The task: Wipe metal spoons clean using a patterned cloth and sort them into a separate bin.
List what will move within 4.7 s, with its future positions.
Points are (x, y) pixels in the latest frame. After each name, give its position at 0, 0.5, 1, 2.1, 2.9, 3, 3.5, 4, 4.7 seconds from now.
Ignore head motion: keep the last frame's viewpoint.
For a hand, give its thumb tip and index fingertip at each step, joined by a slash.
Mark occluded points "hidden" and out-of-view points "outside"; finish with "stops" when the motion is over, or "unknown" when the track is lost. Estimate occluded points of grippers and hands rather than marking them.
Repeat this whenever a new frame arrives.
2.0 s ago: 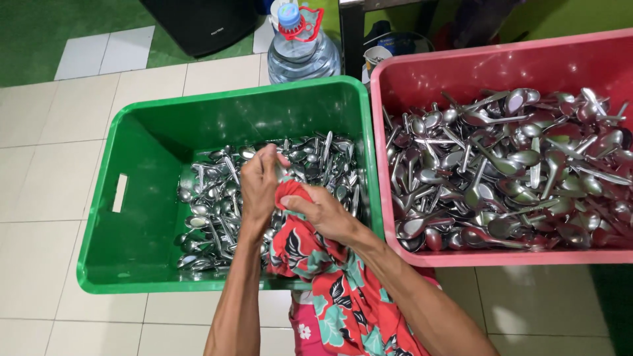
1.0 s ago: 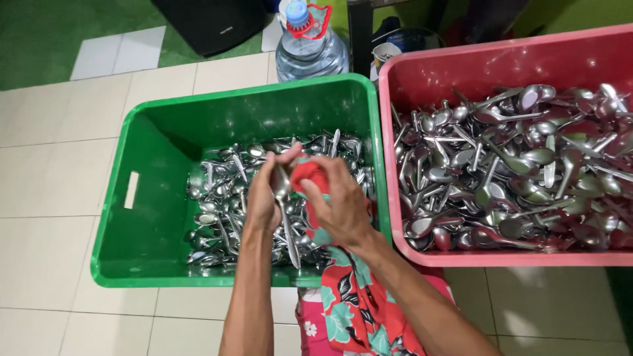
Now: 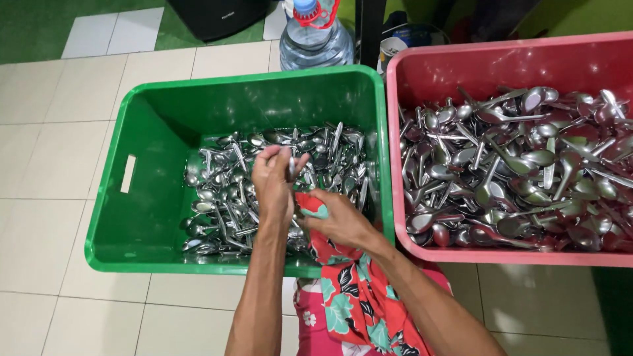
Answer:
red floral cloth: (354, 287) (354, 279) (359, 281) (357, 288) (361, 286) (354, 292) (342, 294) (340, 295) (335, 282)
metal spoon: (294, 183) (293, 184) (303, 183) (322, 188) (319, 194) (309, 209) (217, 154) hidden hidden
left hand: (286, 148)/(277, 148) (272, 155)/(301, 142) (267, 158)/(300, 140) (314, 200)/(324, 203) (297, 173)/(286, 159) (288, 155)/(309, 148) (200, 141)/(198, 147) (302, 149)/(302, 144) (319, 179)/(317, 173)
right hand: (302, 219)/(300, 200) (327, 174)/(324, 146) (308, 188)/(309, 150) (323, 169)/(325, 157) (295, 192)/(307, 208) (299, 202)/(310, 215) (286, 216)/(305, 238) (281, 243)/(304, 248) (288, 242)/(299, 240)

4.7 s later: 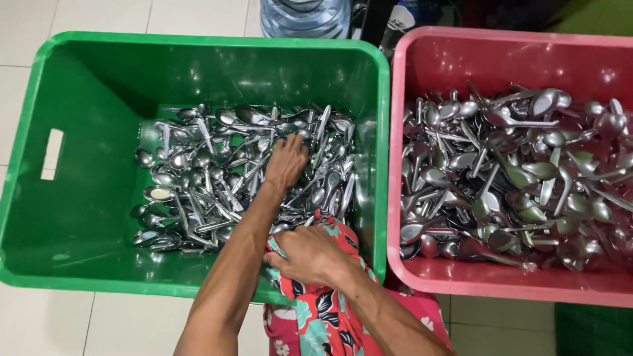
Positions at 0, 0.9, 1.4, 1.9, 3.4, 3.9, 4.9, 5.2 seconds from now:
red floral cloth: (321, 302) (322, 299) (325, 297) (341, 301) (356, 236) (345, 269) (344, 264) (339, 270)
metal spoon: hidden hidden hidden (260, 152) (230, 175) (286, 170) (334, 132) (328, 130)
left hand: (300, 163)/(299, 155) (293, 152)/(292, 150) (293, 151)/(293, 139) (255, 154)/(257, 154) (180, 152)/(199, 149) (270, 132)/(283, 144) (310, 180)/(299, 161) (333, 211)/(320, 217)
right hand: (268, 255)/(280, 248) (270, 254)/(285, 250) (268, 257)/(282, 254) (306, 180)/(307, 171) (426, 136)/(410, 116) (294, 201)/(280, 182) (365, 146)/(345, 164) (333, 138)/(335, 154)

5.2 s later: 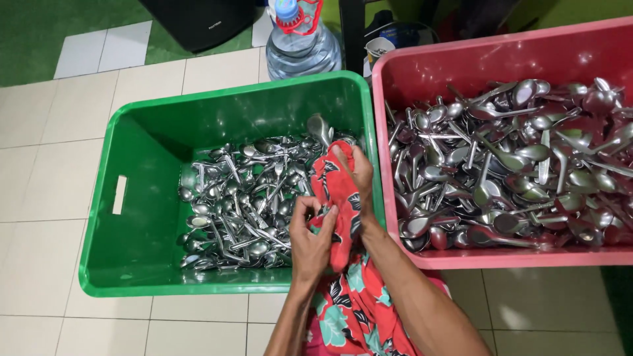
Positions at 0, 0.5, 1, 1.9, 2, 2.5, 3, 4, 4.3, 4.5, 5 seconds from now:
red floral cloth: (351, 267) (349, 288) (342, 278) (351, 297) (352, 295) (348, 296) (350, 271) (352, 269) (347, 281) (349, 277) (348, 296)
metal spoon: (324, 143) (289, 169) (253, 161) (299, 193) (298, 189) (299, 192) (276, 201) (294, 237) (284, 207) (320, 185) (292, 188)
left hand: (335, 208)/(324, 214) (295, 179)/(313, 187) (248, 172)/(268, 174) (295, 202)/(303, 205) (293, 200)/(307, 204) (291, 202)/(303, 209) (277, 212)/(291, 217) (292, 243)/(286, 256) (276, 205)/(266, 215) (317, 222)/(326, 214) (296, 193)/(299, 170)
right hand: (332, 151)/(337, 165) (304, 186)/(305, 183) (315, 179)/(318, 188) (305, 174)/(308, 179) (301, 184)/(303, 186) (315, 173)/(315, 168) (335, 157)/(333, 149) (333, 156)/(319, 160) (300, 224)/(291, 218) (313, 181)/(320, 183) (303, 197)/(301, 206)

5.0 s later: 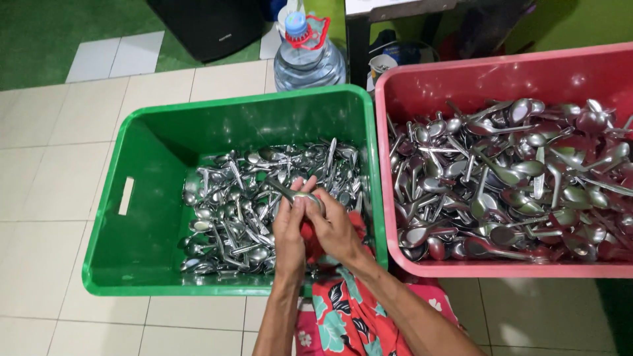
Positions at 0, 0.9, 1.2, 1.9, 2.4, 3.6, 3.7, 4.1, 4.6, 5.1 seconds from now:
red floral cloth: (346, 302) (349, 290) (349, 277) (345, 311) (347, 304) (347, 310) (350, 294) (347, 304) (346, 304) (352, 308)
metal spoon: (295, 195) (315, 222) (284, 208) (311, 187) (293, 209) (312, 202) (319, 202) (292, 199) (291, 206) (318, 209)
left hand: (299, 199)/(302, 177) (304, 235)/(314, 215) (293, 215)/(287, 198) (294, 202)/(308, 185) (280, 215)/(287, 200) (311, 210)/(307, 189) (311, 218)/(307, 198) (295, 210)/(288, 186) (288, 206)/(264, 184) (324, 230)/(313, 196)
right hand: (305, 204)/(302, 212) (326, 180)/(321, 172) (332, 178)/(342, 178) (311, 205)/(306, 196) (307, 203)/(298, 204) (316, 204)/(308, 207) (334, 189)/(325, 179) (307, 207)/(301, 212) (304, 221)/(291, 199) (328, 190)/(321, 169)

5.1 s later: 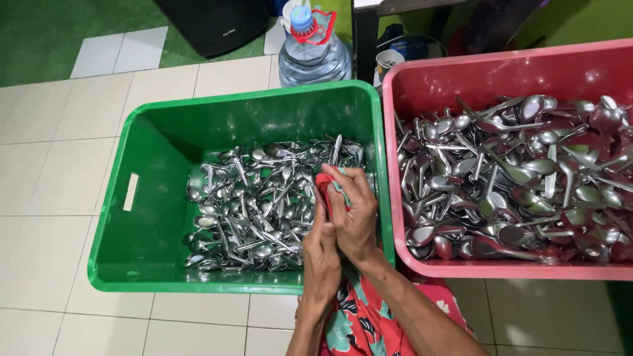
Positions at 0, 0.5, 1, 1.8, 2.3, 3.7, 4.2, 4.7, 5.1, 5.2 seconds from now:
red floral cloth: (356, 307) (353, 307) (348, 295) (355, 309) (353, 305) (346, 273) stops
metal spoon: (322, 206) (286, 202) (301, 200) (358, 165) hidden hidden hidden hidden hidden hidden
metal spoon: hidden hidden hidden hidden hidden hidden (309, 157) (290, 147) (302, 142) (312, 155)
left hand: (329, 227)/(317, 192) (280, 201)/(278, 177) (303, 218)/(298, 192) (339, 146)/(328, 110) (321, 171)/(320, 166) (283, 145)/(286, 144) (315, 151)/(312, 150) (286, 153)/(288, 146) (284, 166)/(289, 159) (295, 179)/(301, 173)
right hand: (333, 186)/(327, 165) (303, 213)/(292, 205) (317, 196)/(313, 186) (295, 250)/(300, 247) (305, 269)/(302, 275) (306, 225)/(311, 233) (304, 232)/(308, 238) (306, 224)/(308, 230) (308, 218)/(307, 221) (311, 208)/(307, 209)

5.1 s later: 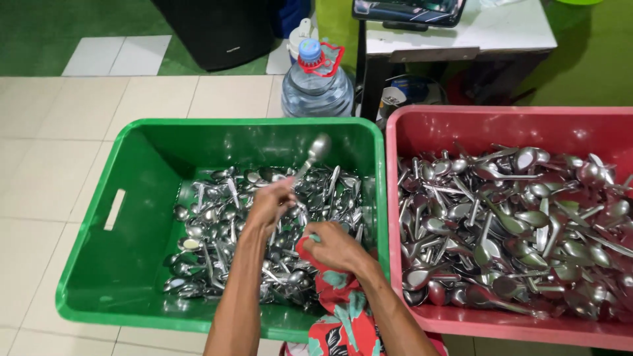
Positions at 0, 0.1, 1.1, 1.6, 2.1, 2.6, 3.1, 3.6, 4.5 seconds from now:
red floral cloth: (341, 307) (345, 311) (355, 310) (354, 311) (354, 313) (356, 312) (356, 316) (357, 312) (357, 306)
metal spoon: (308, 166) (316, 179) (318, 205) (320, 212) (318, 204) (319, 206) (311, 199) (318, 205) (301, 215)
left hand: (287, 188)/(292, 181) (296, 201)/(303, 196) (306, 225)/(315, 237) (310, 227)/(316, 240) (307, 226)/(312, 240) (307, 226)/(314, 239) (298, 218)/(309, 227) (304, 224)/(313, 237) (304, 222)/(305, 221)
right hand: (309, 246)/(307, 249) (313, 236)/(308, 237) (330, 196)/(328, 195) (333, 191)/(332, 189) (336, 191)/(335, 186) (341, 186)/(338, 184) (324, 196)/(320, 194) (342, 178)/(341, 181) (357, 176)/(353, 173)

